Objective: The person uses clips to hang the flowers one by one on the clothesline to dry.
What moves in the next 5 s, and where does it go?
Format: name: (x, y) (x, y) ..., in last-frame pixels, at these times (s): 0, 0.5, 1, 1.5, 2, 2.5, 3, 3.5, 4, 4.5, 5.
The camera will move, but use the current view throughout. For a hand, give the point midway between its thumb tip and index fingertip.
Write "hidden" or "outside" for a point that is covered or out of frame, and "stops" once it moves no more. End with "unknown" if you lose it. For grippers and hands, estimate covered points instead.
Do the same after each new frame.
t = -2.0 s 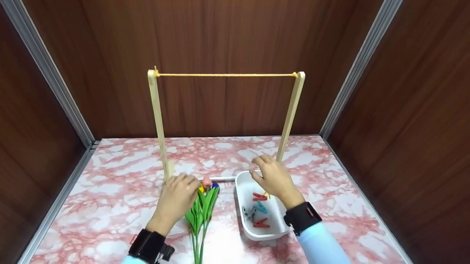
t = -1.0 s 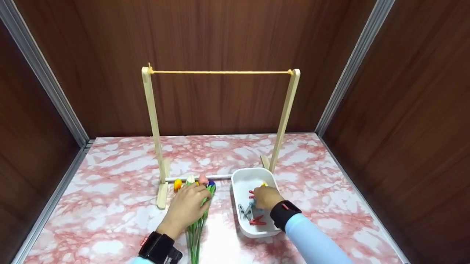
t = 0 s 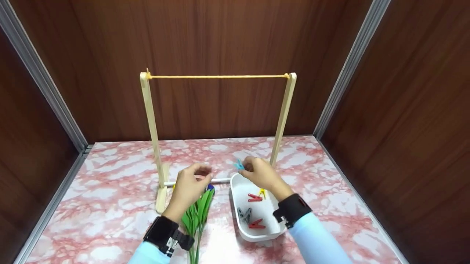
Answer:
light blue clothespin: (239, 165) (223, 168) (218, 167) (216, 163) (214, 162) (212, 165) (199, 162) (193, 162) (193, 163) (188, 156) (174, 106)
pink tulip: (198, 216) (198, 216) (198, 216) (198, 216) (198, 216) (198, 216) (198, 216) (198, 216) (198, 218) (194, 186) (200, 143)
left hand: (217, 170) (222, 166) (223, 165) (221, 160) (218, 157) (216, 158) (202, 151) (197, 151) (196, 153) (192, 145) (178, 97)
right hand: (244, 168) (226, 169) (221, 169) (221, 167) (217, 166) (214, 167) (209, 185) (204, 226) (206, 227) (195, 194) (201, 137)

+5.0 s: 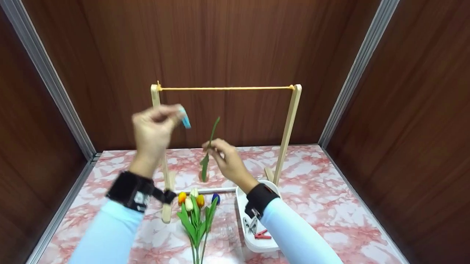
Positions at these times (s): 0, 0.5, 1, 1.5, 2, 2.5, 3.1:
light blue clothespin: (184, 117) (156, 72) (163, 80) (165, 84) stops
pink tulip: (208, 153) (194, 134) (184, 131) (179, 131) (175, 130) stops
left hand: (187, 108) (154, 59) (161, 66) (166, 72) (166, 74) stops
right hand: (208, 147) (194, 125) (184, 122) (179, 122) stops

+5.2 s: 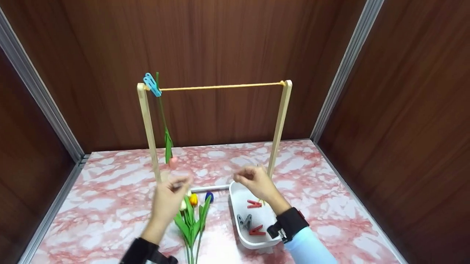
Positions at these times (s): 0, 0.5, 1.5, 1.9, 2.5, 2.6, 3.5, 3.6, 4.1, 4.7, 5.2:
gray clothespin: (248, 221) (248, 221) (246, 219) (231, 181) (222, 180) (219, 179) (220, 182) (220, 184) (221, 182) (225, 180) (226, 178)
left hand: (196, 176) (205, 216) (213, 226) (222, 199) (225, 182) (224, 182) (226, 184) (226, 184) (208, 217) (207, 240) (213, 235)
right hand: (238, 175) (250, 208) (253, 214) (233, 186) (224, 182) (224, 177) (220, 172) (221, 171) (222, 169) (227, 166) (229, 166)

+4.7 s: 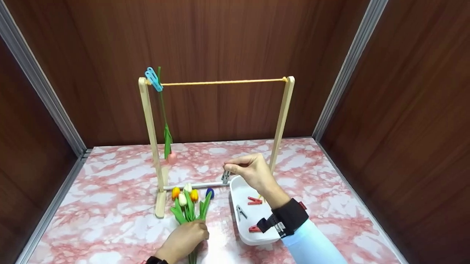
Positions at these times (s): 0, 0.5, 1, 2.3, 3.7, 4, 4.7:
gray clothespin: (225, 176) (226, 175) (228, 169) (224, 135) (180, 83) stops
dark blue tulip: (203, 220) (204, 221) (213, 190) (188, 115) (182, 113) stops
left hand: (207, 236) (213, 231) (223, 188) (193, 110) (187, 108) stops
right hand: (228, 163) (230, 162) (232, 156) (229, 121) (183, 68) stops

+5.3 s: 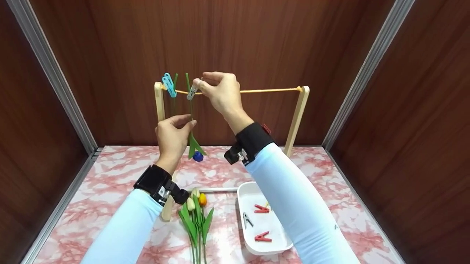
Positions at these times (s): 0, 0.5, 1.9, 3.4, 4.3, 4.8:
red clothespin: (261, 209) (261, 209) (261, 209) (259, 210) (255, 185) (244, 183)
left hand: (198, 115) (190, 111) (222, 191) (224, 215) (226, 203) (232, 194)
right hand: (202, 77) (217, 78) (262, 188) (265, 206) (258, 183) (247, 178)

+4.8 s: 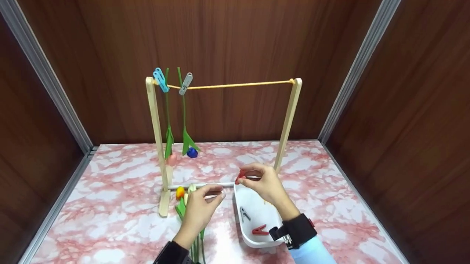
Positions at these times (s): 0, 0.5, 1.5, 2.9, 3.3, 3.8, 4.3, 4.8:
red clothespin: (239, 177) (234, 173) (229, 168) (238, 171) (241, 174) (240, 176) (242, 177) (246, 173)
orange-yellow tulip: (202, 231) (202, 231) (202, 231) (202, 231) (202, 231) (202, 231) (206, 225) (212, 204)
left hand: (228, 188) (234, 177) (233, 171) (214, 187) (209, 221) (213, 233) (216, 233) (223, 203)
right hand: (242, 172) (236, 170) (231, 164) (242, 159) (244, 162) (244, 164) (245, 165) (250, 161)

